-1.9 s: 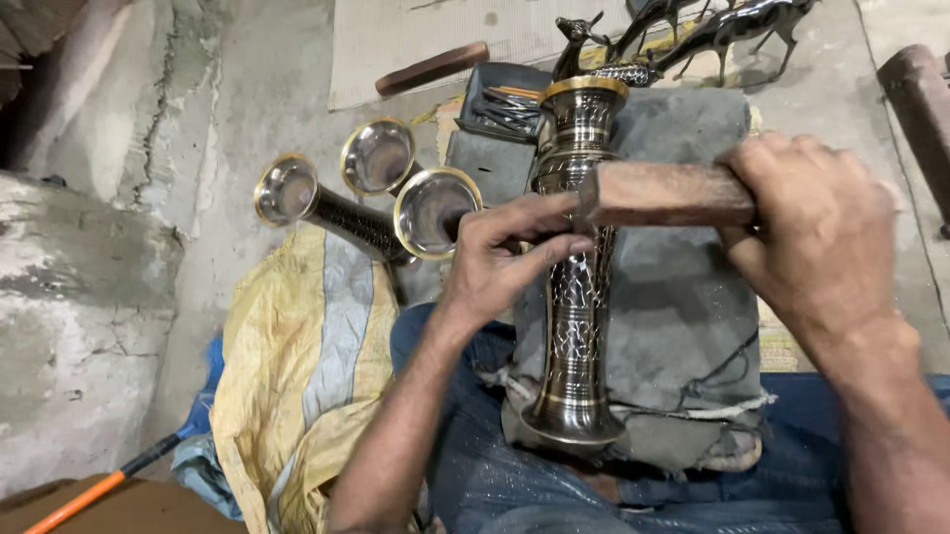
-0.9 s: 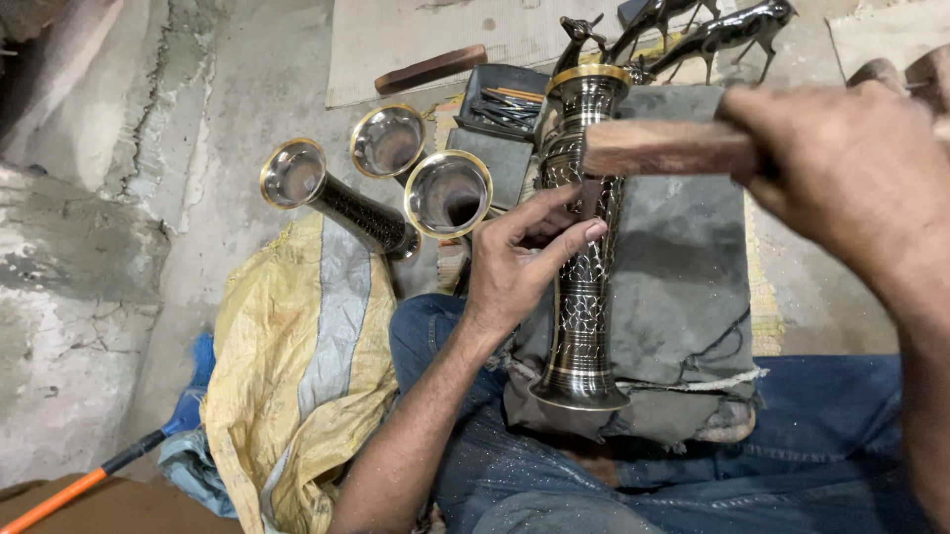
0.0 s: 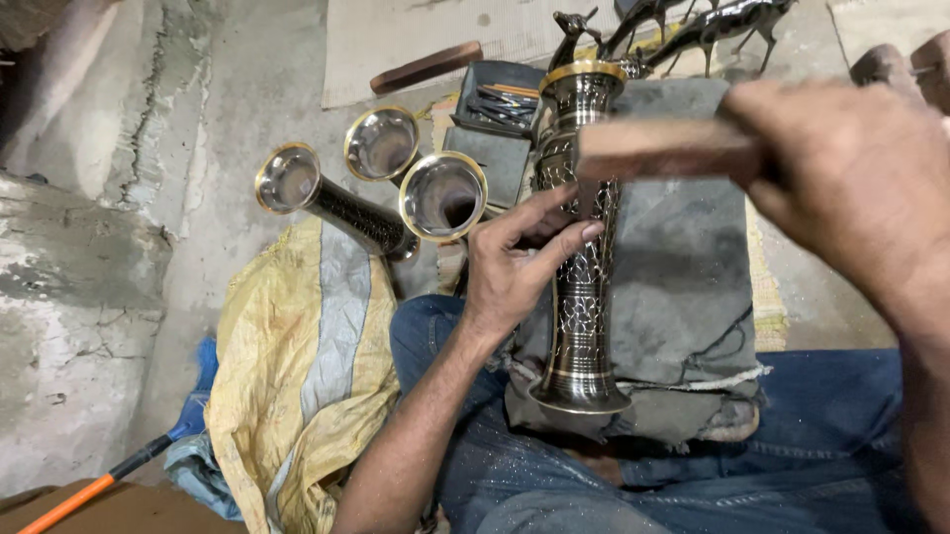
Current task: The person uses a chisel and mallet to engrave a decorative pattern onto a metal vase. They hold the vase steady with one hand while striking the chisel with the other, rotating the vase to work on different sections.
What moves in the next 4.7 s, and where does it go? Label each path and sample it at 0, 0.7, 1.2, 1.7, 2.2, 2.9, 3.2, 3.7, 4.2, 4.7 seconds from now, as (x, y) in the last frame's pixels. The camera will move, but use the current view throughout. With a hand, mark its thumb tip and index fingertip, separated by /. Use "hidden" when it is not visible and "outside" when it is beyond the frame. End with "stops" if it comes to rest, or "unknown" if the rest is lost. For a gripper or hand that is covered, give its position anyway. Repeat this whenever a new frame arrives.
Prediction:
wooden block mallet: (701, 150) (695, 167) (702, 159) (733, 124) (685, 159) (682, 175) (601, 119) (636, 115) (672, 187) (675, 162)
small metal chisel with brown shank: (586, 200) (586, 208) (588, 205) (590, 205) (588, 209) (580, 220) (505, 221) (571, 228) (551, 261) (563, 239)
left hand: (589, 234)/(572, 187) (590, 240)/(574, 192) (589, 243)/(576, 189) (586, 242)/(577, 194) (586, 244)/(582, 193) (580, 247)/(578, 204) (530, 235)/(512, 202) (594, 252)/(568, 211) (588, 251)/(559, 224) (591, 255)/(564, 225)
right hand: (723, 154)/(743, 110) (717, 184)/(729, 148) (721, 176)/(744, 139) (701, 186)/(723, 130) (714, 196)/(739, 162) (713, 193)/(732, 163) (584, 191)/(619, 49) (620, 180)/(645, 75) (737, 173)/(718, 122) (724, 176)/(734, 141)

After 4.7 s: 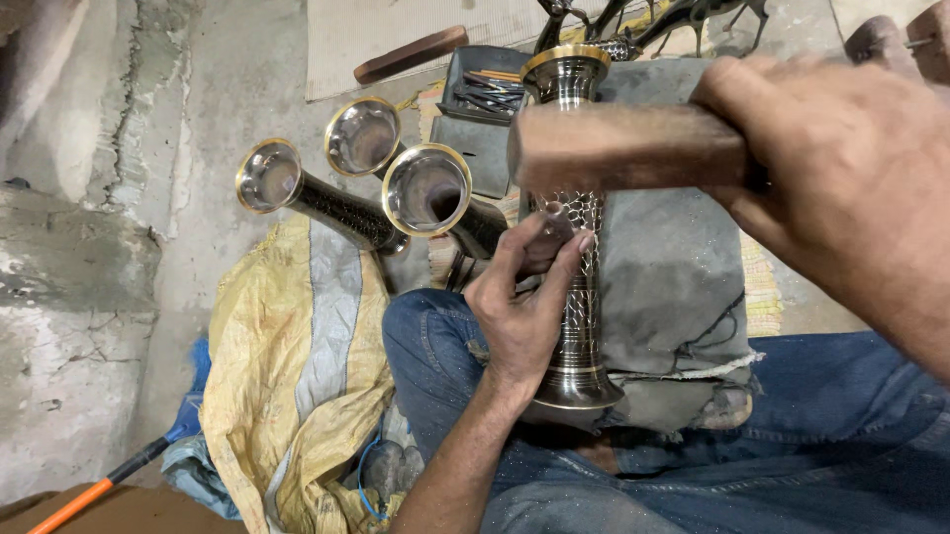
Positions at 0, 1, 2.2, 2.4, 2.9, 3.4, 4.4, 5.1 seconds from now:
wooden block mallet: (665, 147) (672, 160) (667, 177) (666, 176) (673, 151) (679, 155) (640, 160) (657, 178)
small metal chisel with brown shank: (552, 230) (556, 232) (560, 232) (560, 230) (571, 215) (535, 228) (549, 235) (549, 240)
right hand: (715, 161)/(725, 124) (721, 172)/(731, 122) (725, 180)/(742, 152) (724, 185)/(743, 155) (724, 188)/(743, 150) (719, 154)/(721, 132) (712, 148)/(714, 120) (716, 164)/(722, 117)

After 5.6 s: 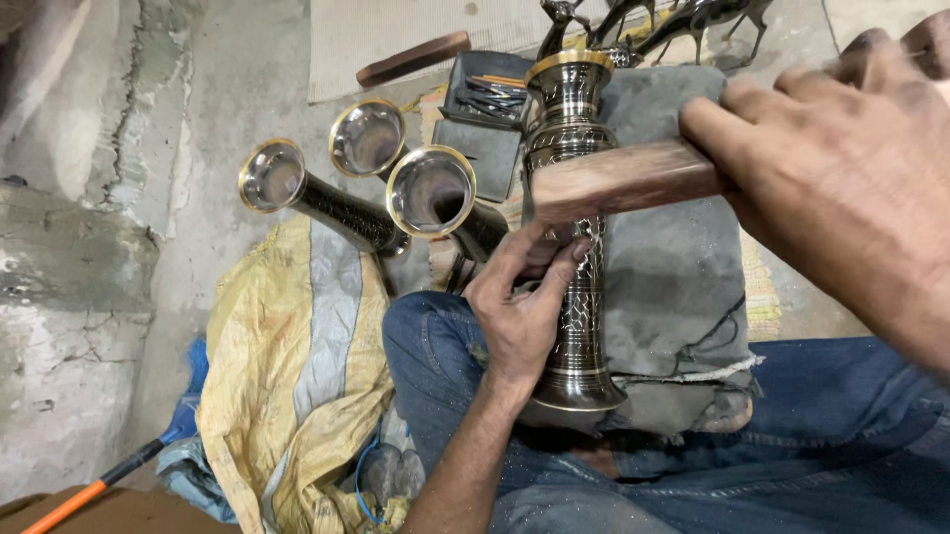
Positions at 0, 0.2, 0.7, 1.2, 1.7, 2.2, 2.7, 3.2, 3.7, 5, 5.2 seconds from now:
wooden block mallet: (661, 177) (659, 178) (663, 169) (683, 137) (676, 233) (802, 248) (760, 259) (750, 266) (759, 284) (736, 292) (746, 289)
small metal chisel with brown shank: (555, 237) (554, 238) (559, 231) (567, 223) (601, 282) (736, 273) hidden hidden hidden hidden hidden
left hand: (579, 249)/(552, 215) (581, 248)/(555, 216) (578, 250)/(551, 215) (588, 251)/(561, 210) (620, 307)/(607, 271) (431, 324)/(430, 314) (415, 492)/(389, 463) (415, 286)/(405, 268) (455, 236)/(452, 225) (425, 460)/(414, 439) (466, 449)/(459, 428)
right hand: (709, 167)/(722, 138) (709, 173)/(728, 138) (716, 183)/(725, 142) (712, 192)/(725, 148) (680, 306)/(656, 231) (736, 305)/(745, 284) (725, 311)/(725, 279) (732, 318)/(724, 260) (746, 335)/(734, 271) (725, 338)/(722, 300) (734, 334)/(734, 290)

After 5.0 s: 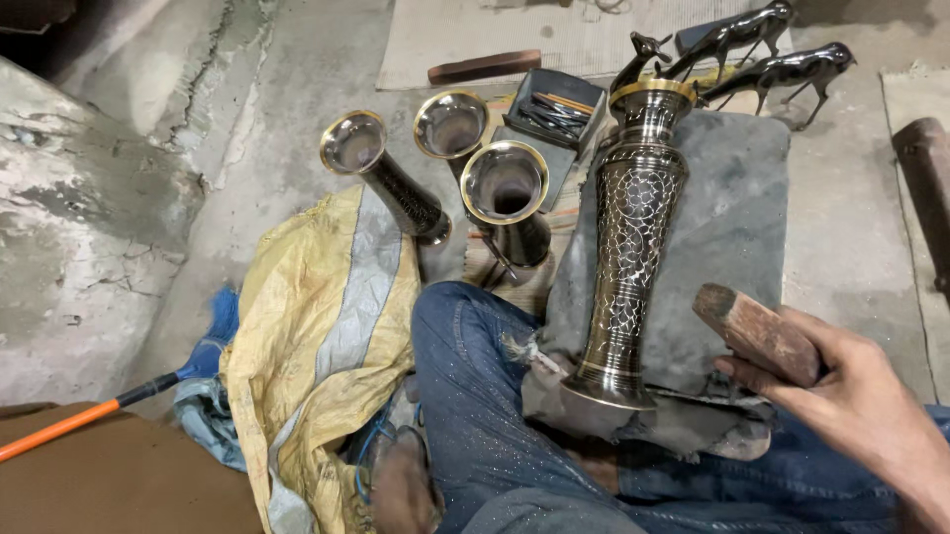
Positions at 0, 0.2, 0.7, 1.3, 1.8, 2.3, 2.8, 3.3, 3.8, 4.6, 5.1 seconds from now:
wooden block mallet: (760, 335) (770, 335) (761, 335) (749, 337) (745, 333) (732, 221) (772, 245) (798, 245) (728, 223) (702, 127) (706, 154)
small dark steel chisel: hidden hidden hidden hidden hidden (462, 357) (558, 248) (566, 230) (593, 216) (585, 204) (623, 212)
left hand: (425, 444)/(416, 422) (465, 441)/(461, 421) (491, 410)/(494, 393) (460, 446)/(458, 424) (434, 436)/(430, 412) (484, 355)/(474, 335) (554, 243)/(559, 237) (580, 237)/(572, 214) (606, 228)/(592, 191) (598, 221)/(579, 184) (634, 240)/(619, 194)
right hand: (742, 377)/(745, 342) (752, 374)/(758, 334) (738, 376)/(739, 345) (737, 383)/(736, 334) (733, 378)/(729, 329) (713, 256)/(758, 229) (740, 279)/(775, 265) (761, 283)/(805, 251) (739, 270)/(753, 220) (652, 181)/(729, 93) (656, 186)/(702, 111)

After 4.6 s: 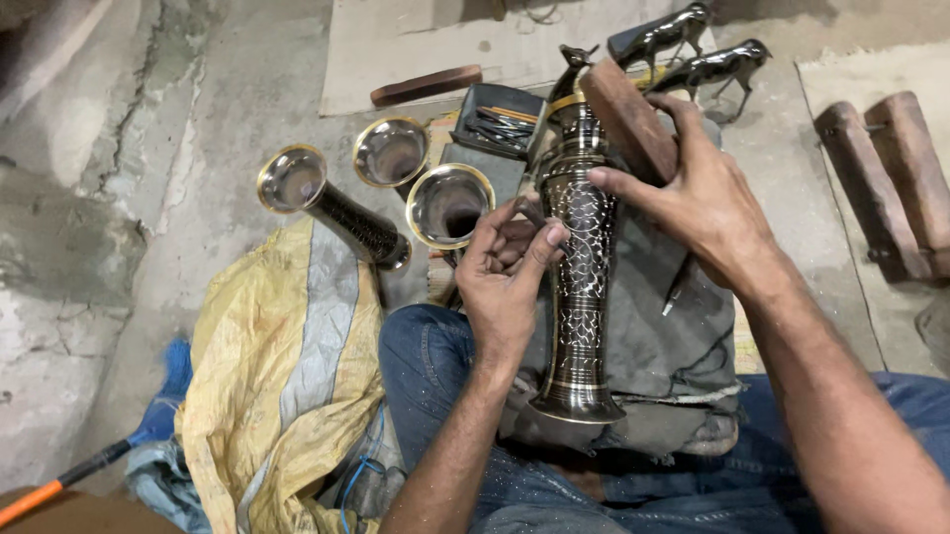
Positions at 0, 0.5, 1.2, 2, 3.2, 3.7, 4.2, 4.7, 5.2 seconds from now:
wooden block mallet: (638, 131) (646, 156) (666, 192) (670, 151) (686, 200) (685, 182) (786, 120) (716, 147) (674, 174)
small dark steel chisel: (536, 217) (573, 222) (574, 225) (571, 223) (579, 228) (582, 221) stops
left hand: (550, 233)/(528, 198) (587, 249)/(566, 205) (582, 250)/(561, 204) (585, 249)/(569, 206) (587, 254)/(574, 206) (588, 254)/(575, 208) (588, 252)/(577, 202) (584, 251)/(575, 203) (583, 257)/(575, 211)
right hand: (597, 188)/(659, 96) (603, 192)/(638, 115) (692, 230)/(687, 166) (686, 171)/(692, 125) (712, 217)/(730, 181) (712, 221)/(722, 176) (710, 174)/(731, 160) (710, 209)/(725, 168) (691, 218)/(709, 188)

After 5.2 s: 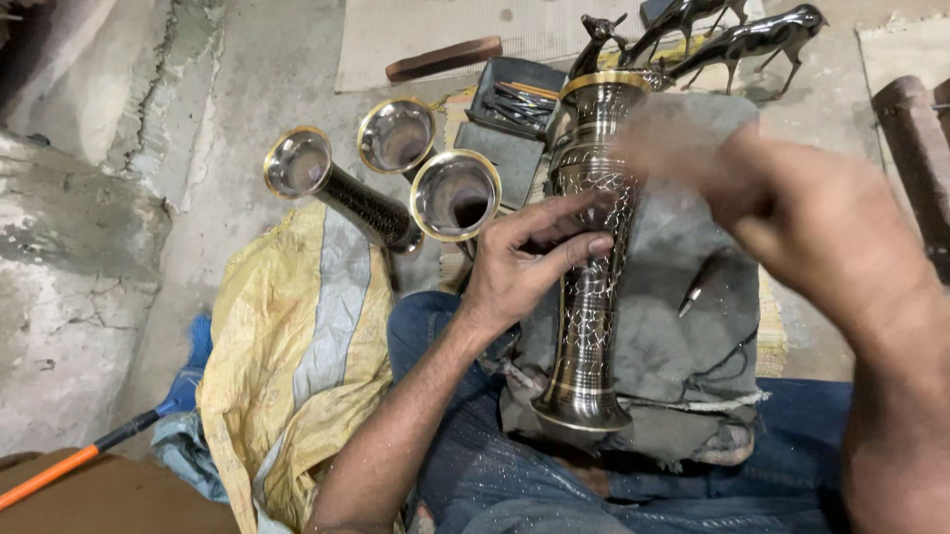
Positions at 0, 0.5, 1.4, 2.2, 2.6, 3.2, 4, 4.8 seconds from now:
wooden block mallet: (701, 163) (711, 195) (809, 129) (707, 197) (706, 199) (722, 171) (782, 141) (744, 195)
right hand: (718, 212)/(740, 180) (749, 206)/(758, 183) (749, 170)/(771, 158) (733, 200)/(755, 182) (736, 213)/(754, 185) (731, 219)/(751, 191) (740, 207)/(767, 181) (735, 218)/(767, 200)

